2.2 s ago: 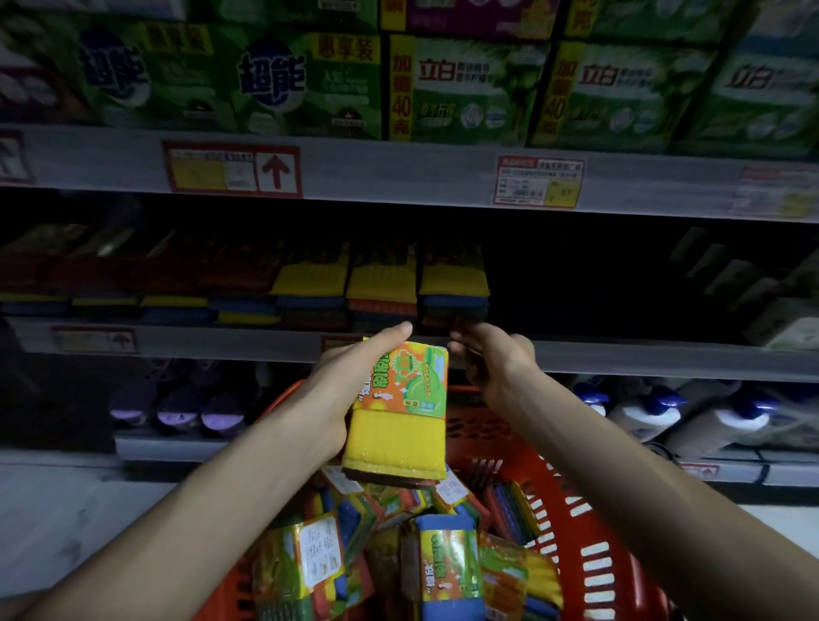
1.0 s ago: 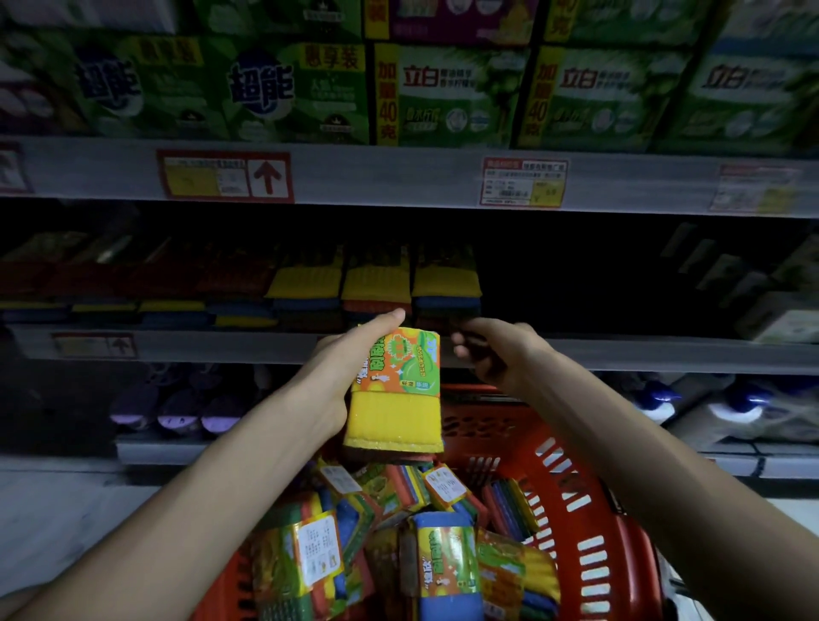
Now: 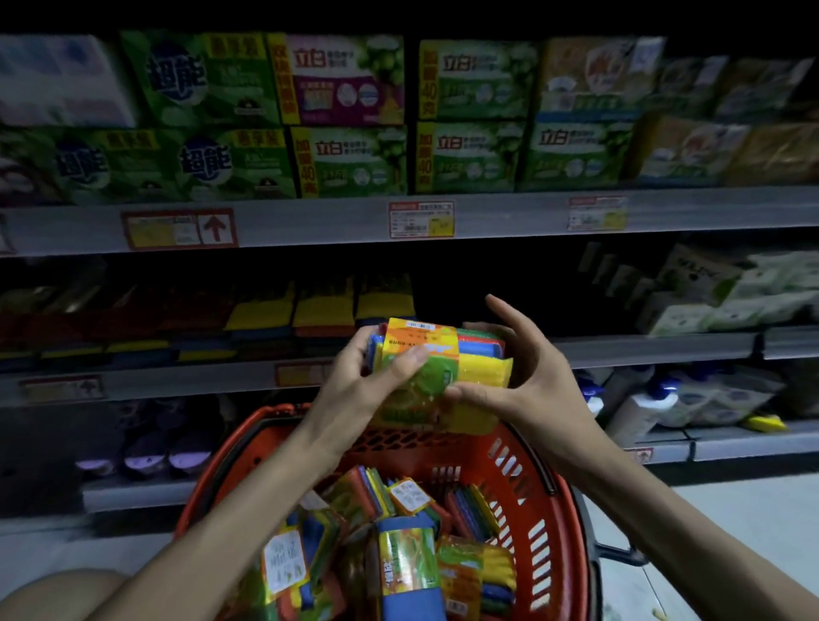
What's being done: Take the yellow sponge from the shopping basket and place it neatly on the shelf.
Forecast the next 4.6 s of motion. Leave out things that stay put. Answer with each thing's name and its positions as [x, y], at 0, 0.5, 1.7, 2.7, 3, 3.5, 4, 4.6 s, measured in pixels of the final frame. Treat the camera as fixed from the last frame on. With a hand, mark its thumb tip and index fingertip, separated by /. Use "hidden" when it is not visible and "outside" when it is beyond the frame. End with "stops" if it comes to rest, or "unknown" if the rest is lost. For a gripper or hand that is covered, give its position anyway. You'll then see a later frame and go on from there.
yellow-topped sponge pack: [439, 376] [478, 371] [464, 378] [453, 395] [454, 389] [462, 379] [488, 360] [502, 316]
left hand: [419, 354]/[416, 339] [414, 351]/[442, 317] [464, 395]/[467, 355] [426, 357]/[441, 367] [440, 357]/[448, 358] [442, 344]/[450, 348] [490, 375]/[445, 337] [491, 342]/[464, 315]
right hand: [451, 398]/[485, 300] [508, 337]/[518, 307] [503, 336]/[467, 337] [507, 349]/[483, 326] [499, 344]/[488, 303] [486, 395]/[493, 310] [528, 351]/[516, 357] [514, 352]/[518, 334]

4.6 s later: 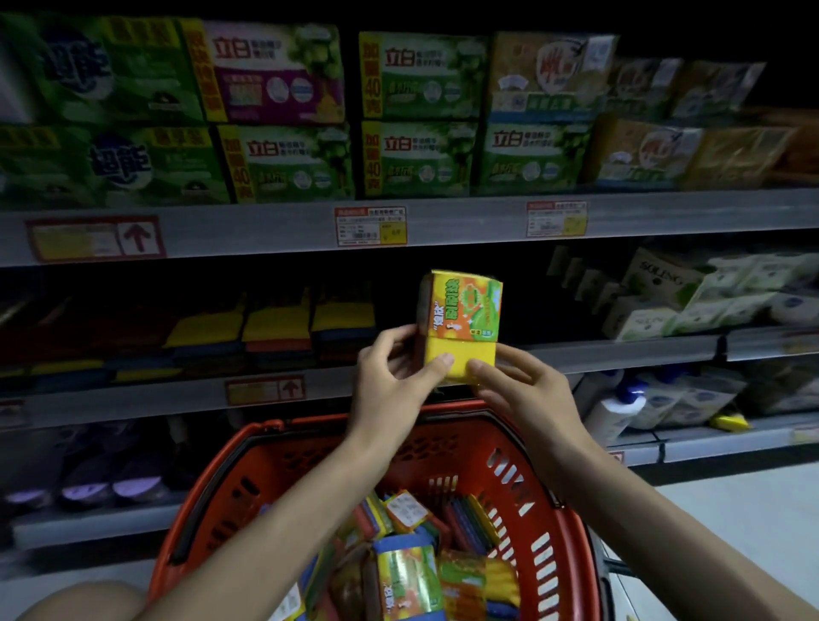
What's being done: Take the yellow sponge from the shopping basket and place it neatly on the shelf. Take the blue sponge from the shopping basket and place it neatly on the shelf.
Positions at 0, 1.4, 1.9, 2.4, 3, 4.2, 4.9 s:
yellow-topped sponge pack: [459, 327] [415, 315] stops
blue-topped sponge pack: [406, 581] [406, 581] [406, 581] [406, 581] [406, 581] [406, 581] [399, 608]
left hand: [448, 356]/[421, 327] [360, 364]/[366, 358] [347, 354]/[345, 359] [347, 356]/[346, 363] [341, 353]/[343, 361] [316, 500]/[328, 496] [297, 618]/[306, 531]
right hand: [473, 365]/[479, 345] [443, 336]/[448, 330] [415, 351]/[410, 358] [420, 350]/[414, 356] [410, 350]/[406, 354] [408, 517]/[419, 513] outside/[412, 547]

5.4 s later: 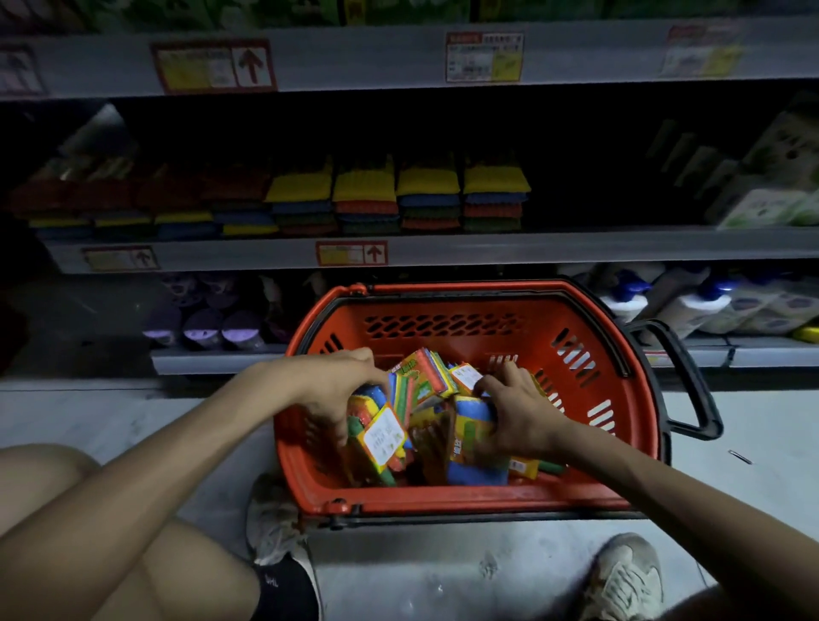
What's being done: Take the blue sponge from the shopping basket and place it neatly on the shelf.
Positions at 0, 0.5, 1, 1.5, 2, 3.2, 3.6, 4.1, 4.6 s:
blue-topped sponge pack: [372, 433] [439, 297] [478, 271] [502, 263] [499, 248] [586, 263] [594, 237] [607, 204] [623, 164]
blue-topped sponge pack: [475, 438] [557, 333] [588, 328] [578, 327] [602, 311] [625, 326] [688, 362] [639, 352] [615, 301]
left hand: [345, 440]/[386, 395] [381, 331]/[426, 266] [429, 307]/[450, 269] [479, 319]/[481, 263] [483, 313]/[489, 256] [573, 290]/[554, 246] [582, 247]/[543, 227] [594, 223]/[553, 220] [589, 210]/[565, 202]
right hand: [469, 452]/[478, 394] [560, 308]/[568, 313] [610, 287]/[614, 293] [616, 284]/[592, 287] [640, 278]/[602, 294] [674, 256]/[662, 277] [685, 267]/[665, 269] [651, 260]/[636, 228] [634, 217]/[634, 184]

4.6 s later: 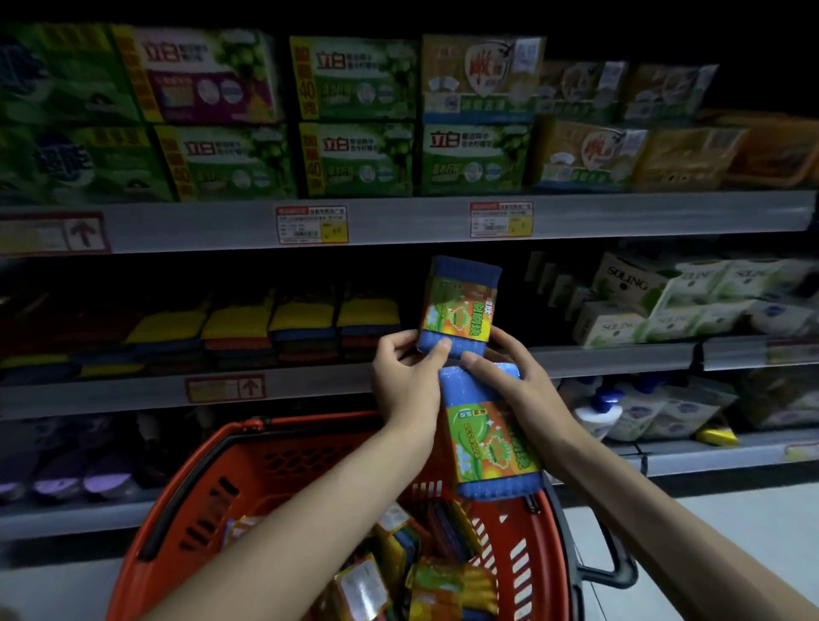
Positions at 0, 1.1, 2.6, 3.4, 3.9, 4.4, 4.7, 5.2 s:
blue-topped sponge pack: [458, 307] [433, 310] stops
blue-topped sponge pack: [489, 431] [482, 420] [477, 405] [524, 392] [505, 371] [522, 329] [514, 306] [499, 303]
left hand: [445, 344]/[424, 337] [412, 367]/[411, 337] [394, 369]/[403, 347] [518, 410]/[486, 360] [498, 329]/[466, 310] [515, 356]/[506, 360] [497, 334]/[479, 331] [482, 350]/[467, 328]
right hand: [468, 358]/[474, 323] [447, 355]/[465, 324] [448, 344]/[455, 317] [538, 324]/[520, 341] [549, 380]/[535, 370] [542, 354]/[549, 350] [531, 335]/[536, 334] [518, 320]/[522, 335]

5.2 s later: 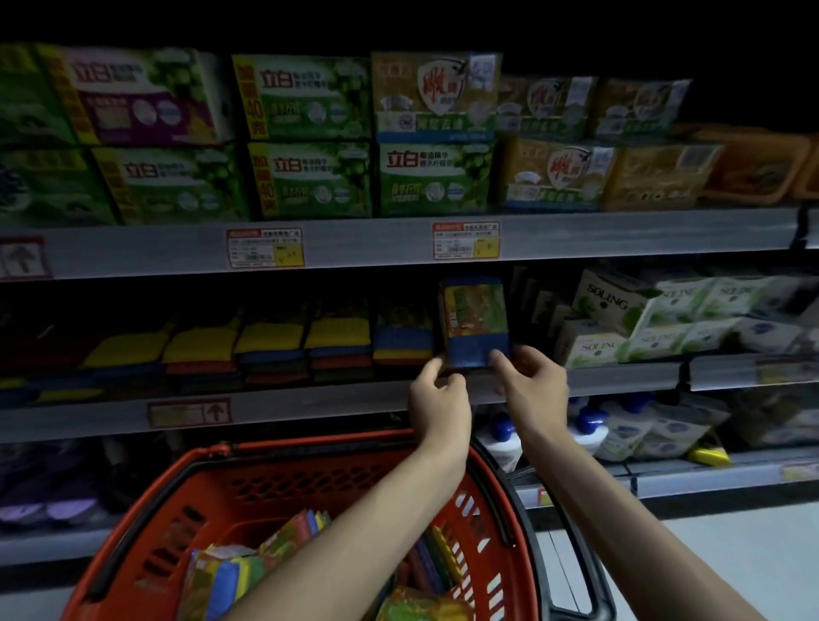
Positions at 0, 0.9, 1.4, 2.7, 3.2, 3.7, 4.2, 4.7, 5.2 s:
blue-topped sponge pack: [221, 588] [221, 588] [221, 588] [221, 588] [221, 588] [221, 588] [207, 610] [217, 611] [270, 528]
left hand: [453, 374]/[440, 350] [409, 371]/[414, 374] [401, 365]/[404, 372] [408, 369]/[406, 372] [376, 413]/[382, 418] [288, 533]/[296, 529] [195, 606]/[256, 544] outside/[279, 548] [271, 505]/[266, 468]
right hand: [490, 343]/[496, 357] [488, 359]/[494, 365] [473, 365]/[467, 368] [464, 363]/[461, 368] [434, 414]/[435, 421] [376, 571]/[378, 572] outside outside outside/[329, 580]

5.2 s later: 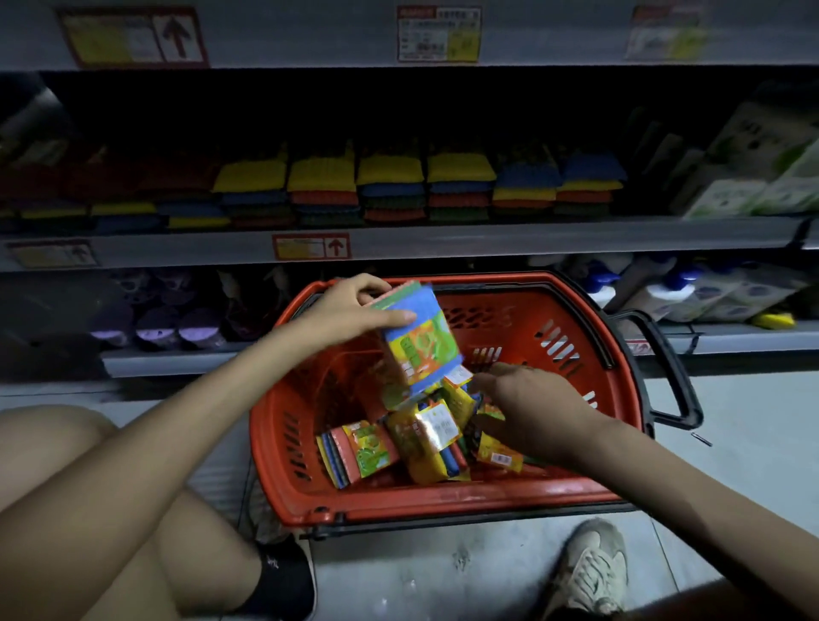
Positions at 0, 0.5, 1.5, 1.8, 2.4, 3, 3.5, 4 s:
blue-topped sponge pack: [416, 339] [489, 302] [582, 284] [629, 281] [700, 195] [704, 148] [681, 165] [673, 171]
left hand: [418, 320]/[396, 295] [458, 300]/[459, 299] [560, 295]/[546, 277] [591, 290]/[569, 270] [680, 240]/[664, 245] [691, 177]/[649, 196] [655, 205]/[644, 212] [600, 204]/[604, 207]
right hand: [469, 412]/[463, 383] [506, 305]/[522, 296] [605, 283]/[620, 259] [645, 273]/[666, 229] [738, 225]/[749, 221] [734, 196]/[744, 167] [693, 206]/[716, 172] [673, 205]/[669, 216]

